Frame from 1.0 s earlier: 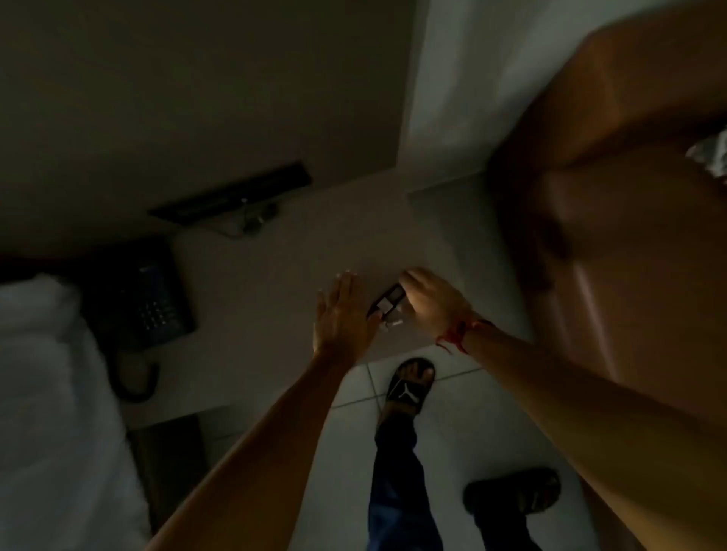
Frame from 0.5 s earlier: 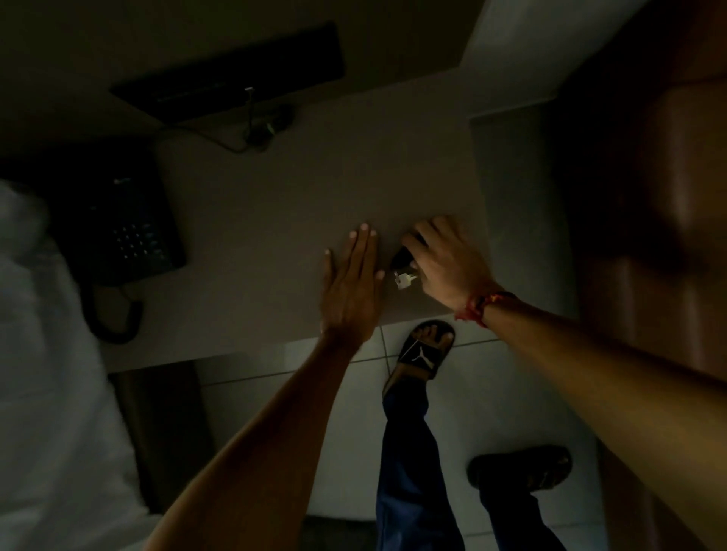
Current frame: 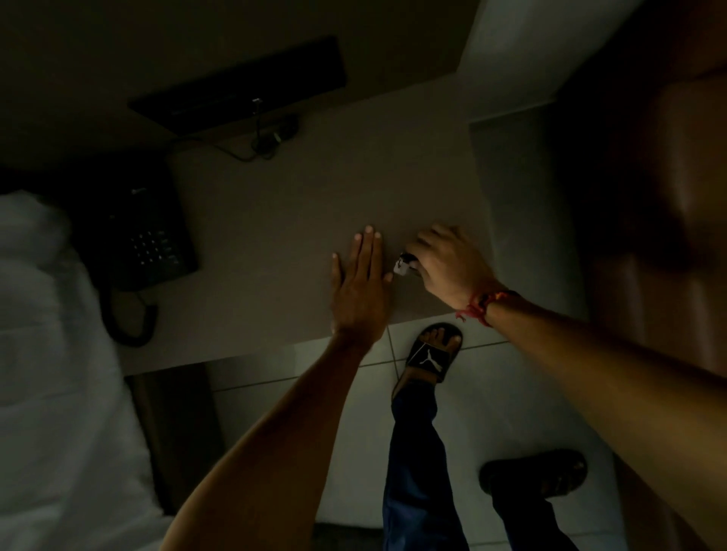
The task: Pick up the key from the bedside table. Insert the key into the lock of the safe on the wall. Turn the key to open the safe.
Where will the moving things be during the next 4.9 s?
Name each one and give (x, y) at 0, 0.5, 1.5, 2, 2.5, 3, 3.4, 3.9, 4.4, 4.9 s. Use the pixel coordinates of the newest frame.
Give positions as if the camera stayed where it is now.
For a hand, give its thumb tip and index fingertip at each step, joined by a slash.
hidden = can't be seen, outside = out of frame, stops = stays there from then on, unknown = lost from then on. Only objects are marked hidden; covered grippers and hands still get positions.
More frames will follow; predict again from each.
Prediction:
keys with black key fob: (404, 264) (601, 107) hidden hidden hidden hidden hidden hidden hidden hidden
left hand: (384, 274)/(370, 237) (485, 143)/(460, 71) unknown
right hand: (418, 266)/(412, 253) (614, 126)/(635, 104) unknown

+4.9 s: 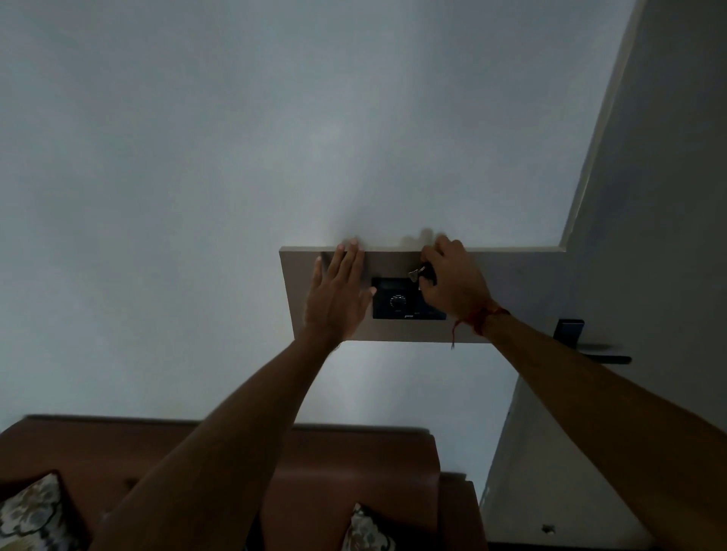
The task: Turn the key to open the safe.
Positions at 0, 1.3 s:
right hand: (424, 279)/(425, 263) (443, 273)/(435, 253)

